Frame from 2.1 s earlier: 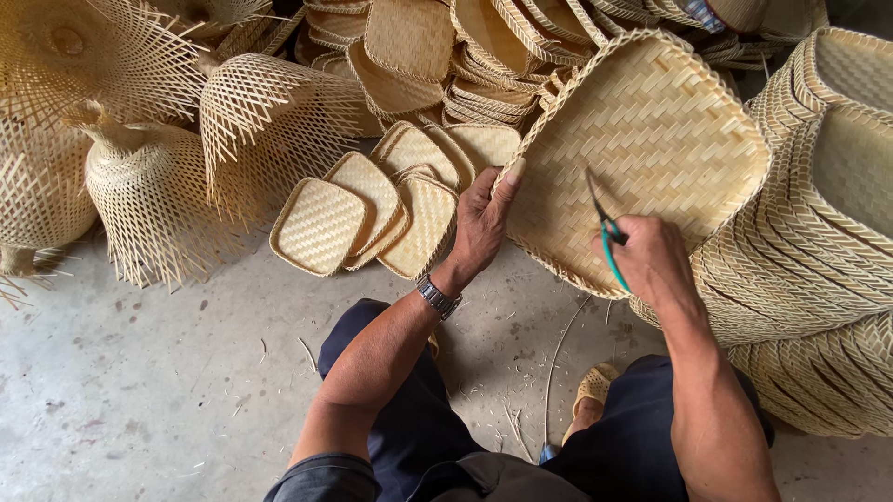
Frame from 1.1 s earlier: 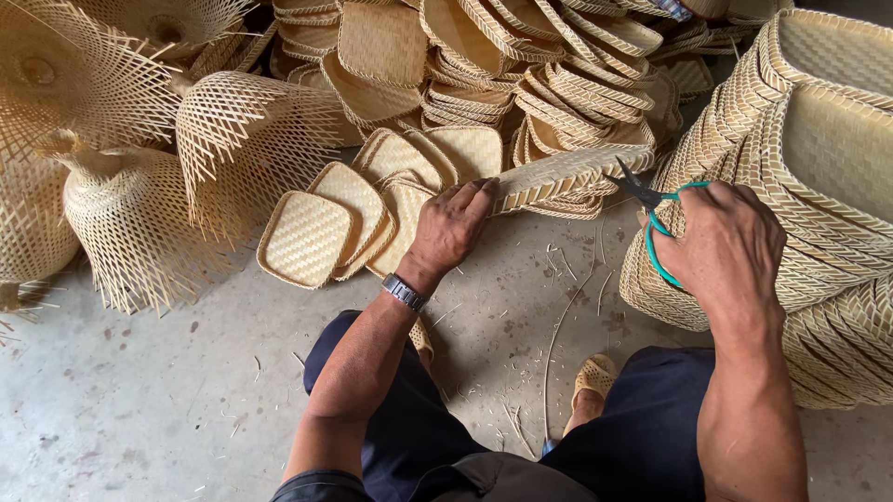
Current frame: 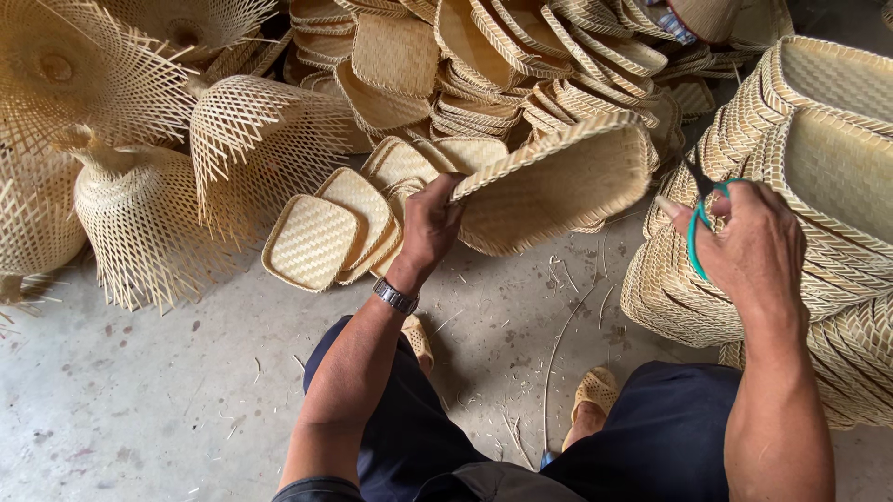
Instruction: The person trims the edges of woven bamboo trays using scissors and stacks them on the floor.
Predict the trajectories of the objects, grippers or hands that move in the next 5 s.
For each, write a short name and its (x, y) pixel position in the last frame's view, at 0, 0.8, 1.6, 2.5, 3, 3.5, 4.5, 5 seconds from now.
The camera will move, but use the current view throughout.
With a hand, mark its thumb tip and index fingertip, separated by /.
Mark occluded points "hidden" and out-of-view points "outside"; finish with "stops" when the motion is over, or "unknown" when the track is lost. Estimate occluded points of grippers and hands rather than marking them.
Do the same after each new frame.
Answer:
square woven bamboo tray: (553, 184) (563, 202) (598, 141) (568, 153) (566, 189) (571, 200) (553, 202) (555, 196)
green-handled scissors: (705, 192) (704, 191) (762, 193) (710, 208) (704, 219) (703, 216) (686, 215) (688, 218)
left hand: (464, 196)/(466, 184) (478, 204)/(476, 196) (467, 162)/(501, 157) (465, 166)/(481, 154) (460, 169)/(478, 164) (463, 173)/(482, 166) (449, 176)/(468, 175) (449, 178)/(467, 172)
right hand: (670, 213)/(717, 211) (672, 187)/(671, 203) (724, 210)/(712, 184) (679, 213)/(687, 204) (665, 233)/(707, 241) (688, 224)/(704, 233) (667, 223)/(690, 231) (662, 225)/(687, 243)

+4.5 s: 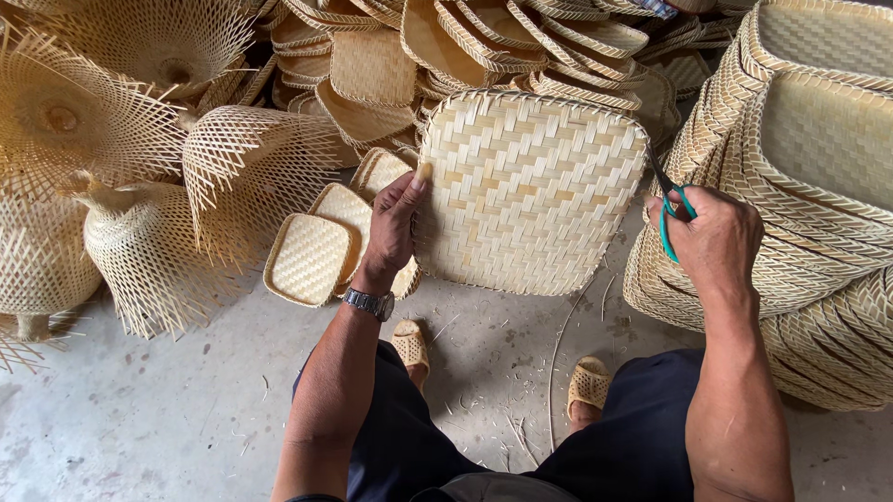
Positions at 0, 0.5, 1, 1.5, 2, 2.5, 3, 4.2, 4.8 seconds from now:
square woven bamboo tray: (527, 192) (528, 186) (531, 184) (528, 182) (526, 182) (522, 181) (497, 159) (529, 180) (646, 154)
green-handled scissors: (667, 191) (668, 194) (669, 195) (669, 191) (642, 198) (620, 201) (552, 284) (629, 246) (728, 273)
left hand: (419, 178)/(441, 174) (419, 180)/(439, 172) (421, 182)/(438, 170) (418, 181)/(436, 168) (420, 178)/(440, 169) (427, 179)/(445, 180) (402, 168)/(424, 164) (509, 234)/(505, 224) (513, 244)/(517, 192)
right hand: (648, 202)/(674, 207) (642, 204)/(670, 220) (638, 207)/(669, 230) (640, 205)/(666, 226) (647, 207)/(665, 207) (613, 227)/(630, 231) (562, 281)/(567, 284) (616, 224)/(607, 241) (721, 246)/(710, 261)

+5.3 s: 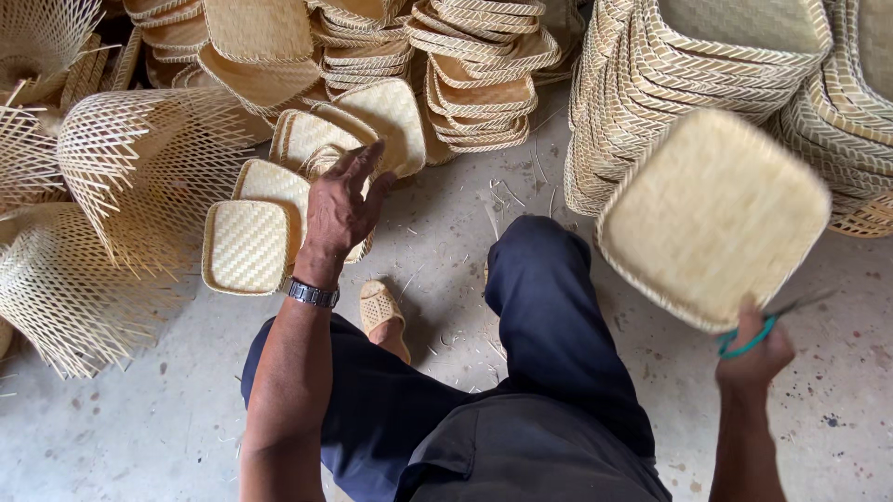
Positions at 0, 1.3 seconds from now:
square woven bamboo tray: (714, 219) (640, 280)
green-handled scissors: (765, 322) (654, 334)
left hand: (393, 175)/(380, 138) (415, 221)/(411, 192)
right hand: (747, 301)/(736, 309) (640, 316)/(639, 323)

